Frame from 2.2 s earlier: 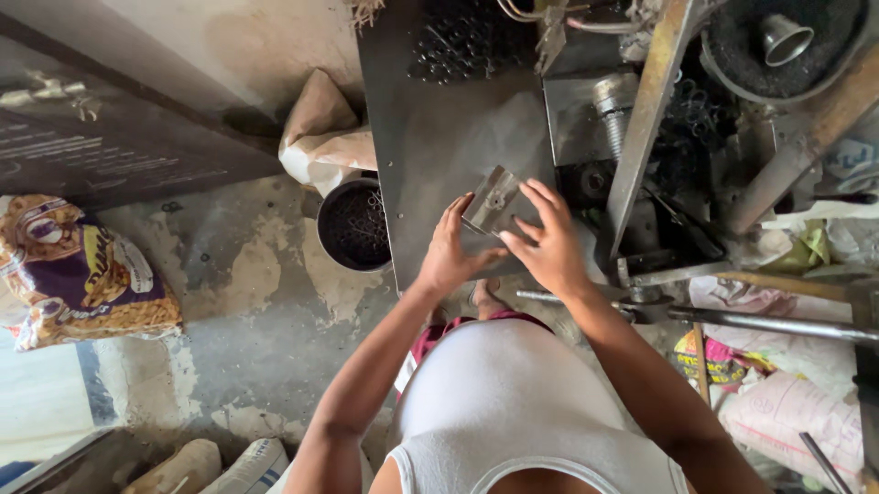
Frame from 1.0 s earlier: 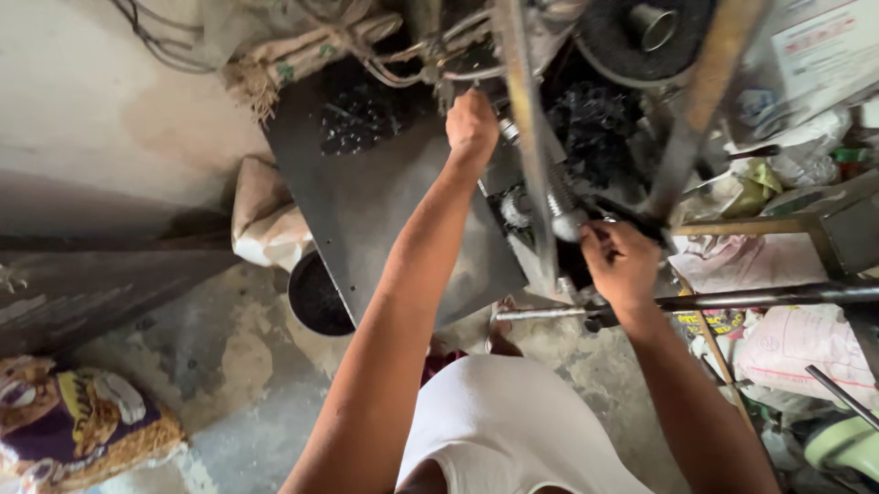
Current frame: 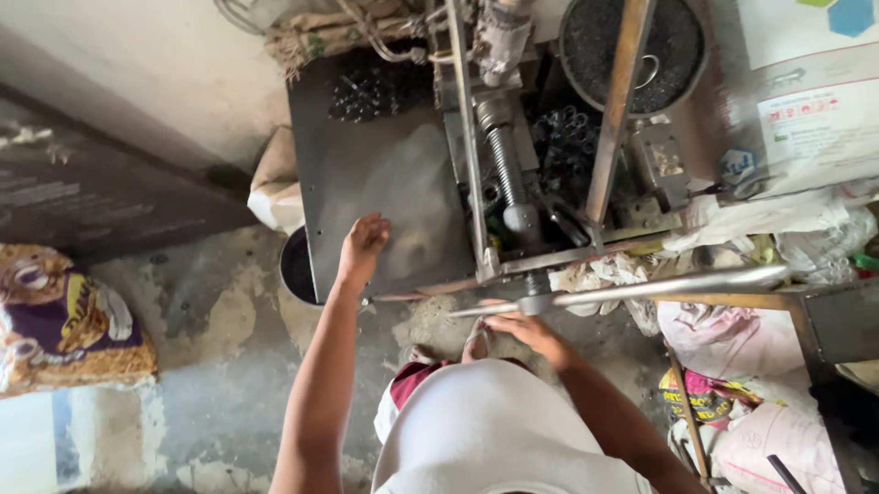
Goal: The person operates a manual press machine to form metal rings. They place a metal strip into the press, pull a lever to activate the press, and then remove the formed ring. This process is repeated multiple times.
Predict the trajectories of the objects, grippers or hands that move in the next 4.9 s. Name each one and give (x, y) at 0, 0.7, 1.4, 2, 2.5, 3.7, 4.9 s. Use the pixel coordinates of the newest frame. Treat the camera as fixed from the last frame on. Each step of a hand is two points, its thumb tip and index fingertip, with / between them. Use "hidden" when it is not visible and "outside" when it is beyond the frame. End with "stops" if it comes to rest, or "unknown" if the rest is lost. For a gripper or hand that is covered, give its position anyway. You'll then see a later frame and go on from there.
long steel screw handle bar: (563, 299) (578, 295) (529, 287) (540, 298) (540, 306) (543, 300) (546, 303)
control lever with black knob: (715, 191) (715, 191) (715, 191) (715, 191) (667, 156) (673, 145) (681, 143)
left hand: (384, 235)/(379, 215) (460, 336)/(445, 322) (441, 349)/(398, 308) (464, 335)/(445, 323) (462, 349)/(448, 355) (467, 337)/(446, 332) (467, 336)/(447, 332)
right hand: (494, 318)/(489, 301) (756, 224)/(754, 225) (683, 229)/(682, 229) (727, 189)/(744, 174) (660, 138)/(660, 131) (664, 131)/(666, 127) (672, 126)/(674, 127)

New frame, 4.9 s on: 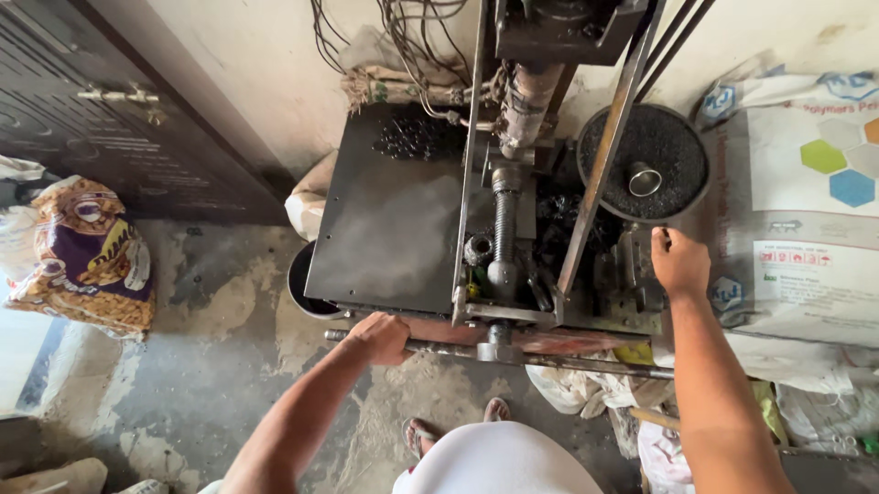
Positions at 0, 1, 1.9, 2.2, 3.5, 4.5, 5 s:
long steel screw handle bar: (499, 353) (505, 349) (504, 347) (514, 343) (464, 327) (524, 358) (524, 358)
control lever with black knob: (662, 244) (675, 240) (673, 320) (677, 315) hidden hidden (701, 290)
left hand: (411, 350)/(396, 341) (407, 346)/(398, 339) (403, 341)/(405, 331) (378, 336)/(372, 329) (396, 278)/(401, 265) (429, 229)/(430, 212) (519, 165)/(490, 131)
right hand: (657, 226)/(661, 230) (691, 219)/(685, 214) (701, 298)/(694, 294) (711, 298)/(697, 296) (397, 315)/(383, 310) (554, 228)/(562, 219) (561, 164)/(557, 165)

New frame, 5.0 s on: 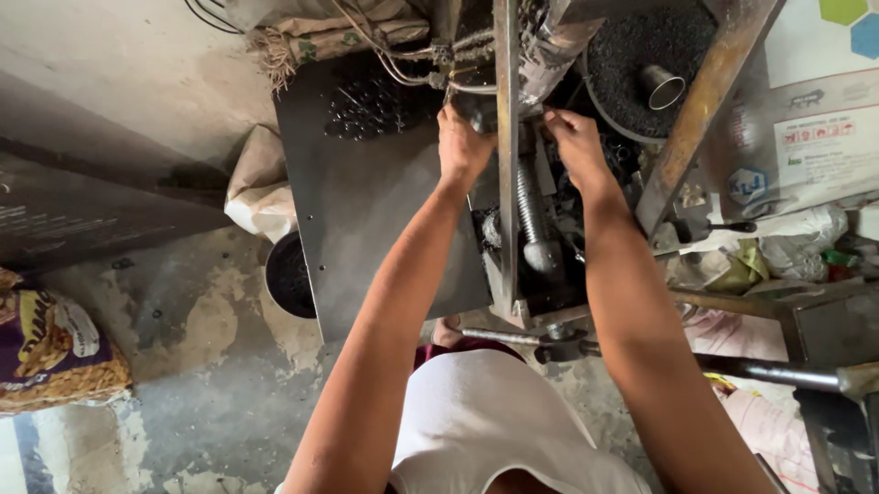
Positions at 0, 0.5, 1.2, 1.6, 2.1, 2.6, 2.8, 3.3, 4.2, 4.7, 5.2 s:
steel mold block: (483, 117) (441, 154) (358, 260) (411, 230) (426, 217) (414, 257) (412, 258) (356, 250) (347, 252) (346, 250) (348, 244)
flat steel mold plate: hidden hidden hidden hidden (422, 192) (422, 192) (422, 192) (422, 192) (422, 192) (416, 193) (394, 239)
black molded ring strip: hidden hidden hidden hidden hidden hidden hidden (354, 250) (385, 119) hidden hidden
left hand: (501, 130)/(452, 96) (431, 174)/(406, 146) (375, 291)/(327, 234) (422, 261)/(412, 208) (424, 245)/(435, 186) (409, 285)/(427, 231) (413, 285)/(430, 243) (371, 284)/(345, 234) (329, 261)/(319, 238) (331, 261)/(321, 237) (333, 251)/(324, 228)
right hand: (547, 113)/(539, 113) (537, 106)/(532, 104) (591, 149)/(596, 150) (512, 254)/(516, 252) (517, 256)/(521, 252) (516, 256)/(520, 252) (516, 252)/(520, 248) (386, 257)/(390, 247) (420, 143)/(415, 143) (447, 197)/(399, 163) (401, 269)/(360, 212)

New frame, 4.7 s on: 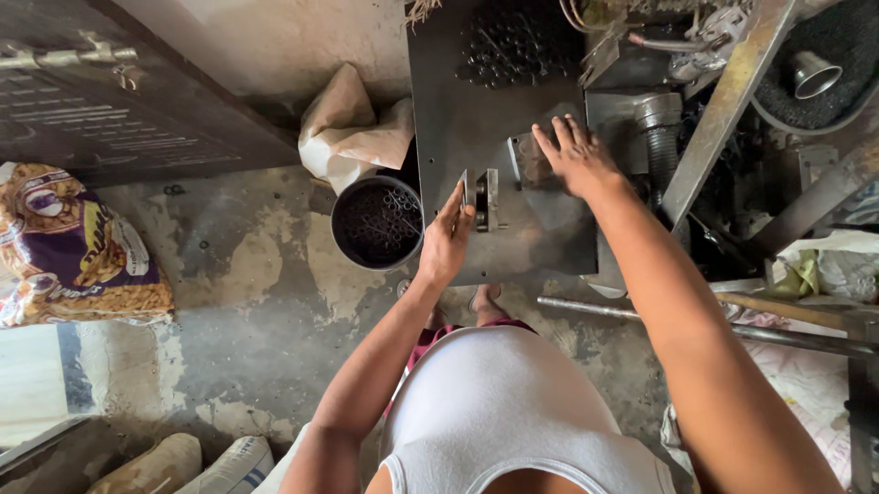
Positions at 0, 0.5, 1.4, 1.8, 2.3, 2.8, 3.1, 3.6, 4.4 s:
steel mold block: (479, 200) (478, 196) (520, 192) (596, 122) (620, 93) (627, 90) stops
flat steel mold plate: (536, 159) (527, 199) (526, 201) hidden hidden hidden hidden hidden hidden
long steel screw handle bar: (728, 329) (728, 329) (728, 329) (728, 329) (728, 329) (728, 329) (764, 346) (672, 323) (674, 318)
left hand: (470, 209)/(456, 183) (467, 200)/(456, 175) (525, 213)/(501, 178) (596, 147)/(567, 112) (612, 106)/(604, 107) (609, 135)/(605, 119) (521, 200)/(519, 180) (478, 219)/(473, 194) (530, 336)/(505, 312)
right hand: (574, 168)/(537, 123) (540, 228)/(512, 163) (687, 253)/(704, 237) (689, 242)/(695, 235) (692, 238)/(696, 240) (753, 272)/(758, 260) (861, 375)/(865, 358) (581, 337)/(568, 319) outside/(873, 261)

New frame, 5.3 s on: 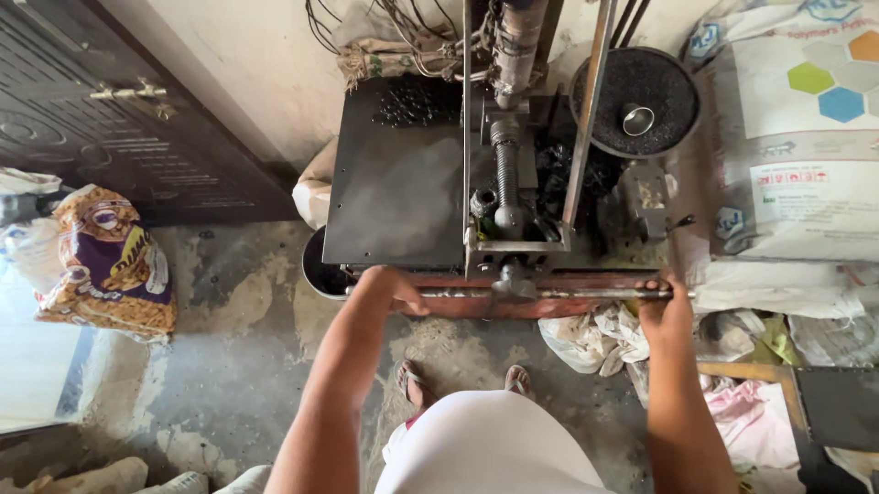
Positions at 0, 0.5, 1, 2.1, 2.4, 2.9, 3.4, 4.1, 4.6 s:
long steel screw handle bar: (514, 291) (505, 298) (502, 307) (510, 305) (510, 305) (512, 304) (514, 303) (521, 313) (514, 299)
control lever with black knob: (681, 222) (658, 199) (654, 182) (660, 172) (661, 170) (664, 169) (662, 172) (674, 172) (669, 234)
left hand: (426, 318)/(428, 295) (462, 310)/(465, 290) (464, 311)/(453, 301) (462, 303)/(449, 300) (464, 301)/(448, 296) (465, 300)/(450, 296) (467, 302)/(455, 296) (462, 302)/(452, 300) (459, 298)/(458, 288)
right hand: (672, 273)/(668, 276) (654, 202)/(659, 186) (651, 169)/(654, 163) (652, 162)/(654, 160) (654, 158)/(656, 156) (657, 156)/(659, 155) (657, 157)/(658, 157) (679, 147)/(674, 143) (659, 206)/(667, 214)

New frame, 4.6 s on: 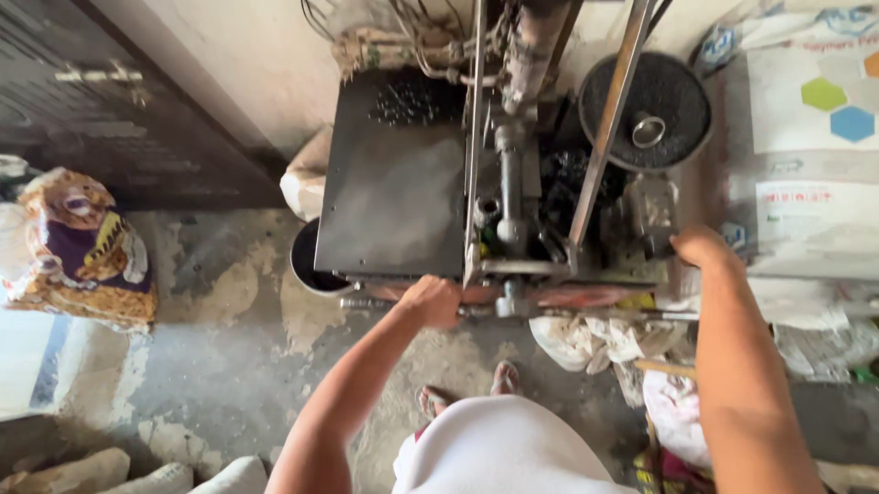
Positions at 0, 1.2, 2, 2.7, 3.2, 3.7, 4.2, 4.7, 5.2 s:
steel mold block: (511, 121) (511, 121) (511, 121) (511, 121) (511, 121) (497, 111) (487, 117) (388, 177) (388, 188)
long steel screw handle bar: (512, 309) (529, 317) (564, 317) (562, 322) (558, 314) (542, 323) stops
control lever with black knob: (673, 247) (699, 233) hidden hidden hidden hidden (713, 226) hidden hidden
left hand: (457, 314)/(456, 303) (403, 301)/(400, 294) (431, 310)/(434, 291) (393, 246)/(394, 235) (397, 236)/(398, 226) (505, 122)/(476, 85) (472, 114)/(465, 94) (384, 183)/(357, 157) (384, 195)/(366, 137)
right hand: (664, 218)/(671, 225) (717, 242)/(714, 242) (738, 297)/(724, 299) (520, 303)/(517, 299) (703, 255)/(709, 250) (554, 90)/(558, 97) (554, 108)/(547, 108) (625, 83)/(626, 84) (496, 143)/(500, 145)

